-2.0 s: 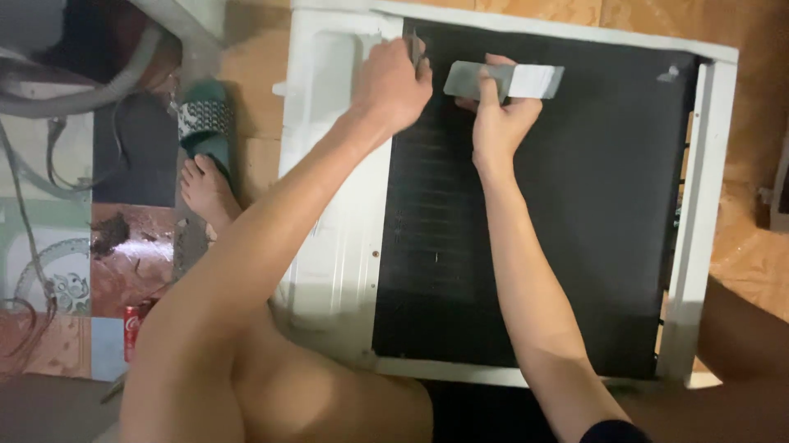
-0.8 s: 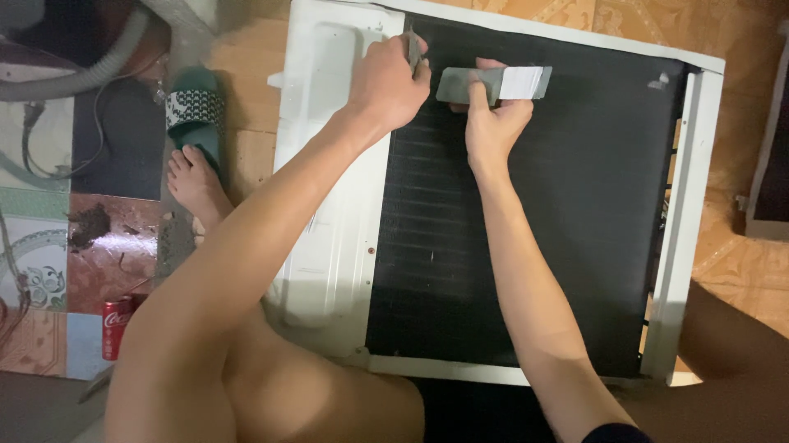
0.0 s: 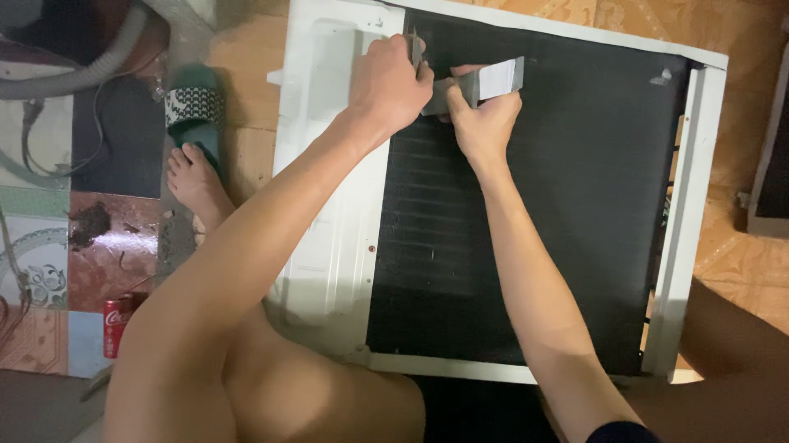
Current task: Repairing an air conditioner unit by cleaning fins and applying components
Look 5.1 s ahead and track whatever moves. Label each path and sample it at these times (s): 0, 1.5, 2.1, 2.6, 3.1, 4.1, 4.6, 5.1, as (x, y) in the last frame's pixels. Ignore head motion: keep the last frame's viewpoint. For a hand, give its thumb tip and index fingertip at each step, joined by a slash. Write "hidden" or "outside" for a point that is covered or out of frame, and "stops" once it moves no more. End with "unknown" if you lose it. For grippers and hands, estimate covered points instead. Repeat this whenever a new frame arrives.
grey metal plate with white label: (473, 86) (472, 77) (469, 67) (494, 76) (478, 74) (466, 59) (504, 73) (504, 75)
small grey metal scraper blade: (417, 52) (415, 48) (418, 47) (415, 53) (418, 41) (422, 42) (423, 47) (409, 25)
left hand: (419, 68)/(416, 60) (418, 66)/(417, 60) (423, 66)/(417, 54) (420, 69)/(416, 56) (419, 58)/(415, 50) (424, 61)/(421, 61) (424, 63)/(421, 57) (417, 37)/(418, 30)
right hand: (452, 87)/(456, 76) (454, 75)/(452, 68) (451, 68)/(447, 61) (476, 66)/(478, 54) (462, 78)/(461, 59) (444, 65)/(443, 56) (486, 62)/(488, 49) (488, 64)/(488, 49)

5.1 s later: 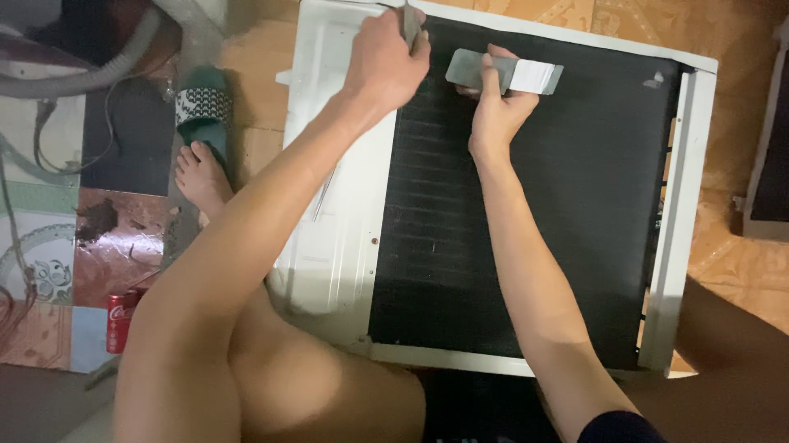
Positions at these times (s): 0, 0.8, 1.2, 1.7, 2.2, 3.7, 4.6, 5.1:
grey metal plate with white label: (504, 74) (519, 74) (515, 72) (478, 74) (476, 74) (467, 66) (480, 75) (470, 63)
small grey metal scraper blade: (412, 25) (408, 39) (413, 46) (417, 49) (418, 49) (421, 51) (422, 42) (422, 40)
left hand: (419, 36)/(420, 30) (420, 54)/(421, 42) (423, 57)/(424, 48) (421, 66)/(422, 60) (422, 66)/(423, 55) (426, 67)/(419, 59) (424, 57)/(419, 43) (424, 59)/(423, 50)
right hand: (488, 63)/(489, 49) (504, 61)/(511, 45) (500, 62)/(503, 45) (459, 76)/(459, 64) (455, 76)/(457, 67) (448, 68)/(444, 62) (461, 69)/(458, 65) (451, 61)/(447, 59)

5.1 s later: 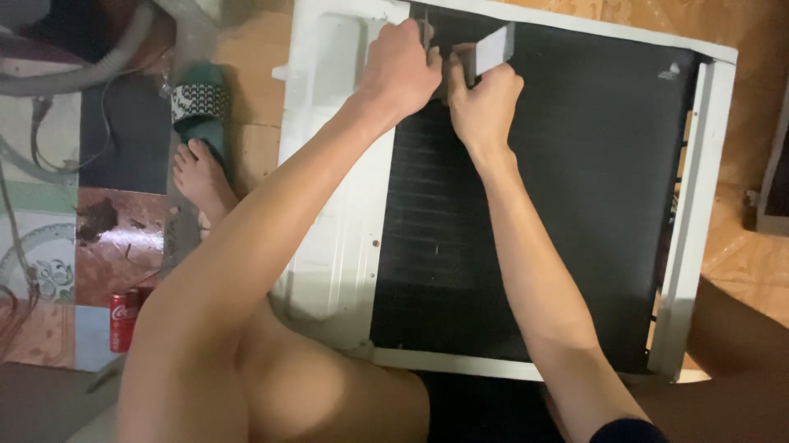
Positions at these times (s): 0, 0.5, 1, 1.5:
grey metal plate with white label: (477, 59) (467, 51) (484, 68) (512, 66)
left hand: (429, 54)/(428, 44) (431, 54)/(421, 49) (432, 59)/(428, 51) (428, 64)/(424, 66)
right hand: (457, 57)/(453, 54) (444, 49)/(440, 49) (462, 60)/(458, 55) (497, 51)/(495, 41)

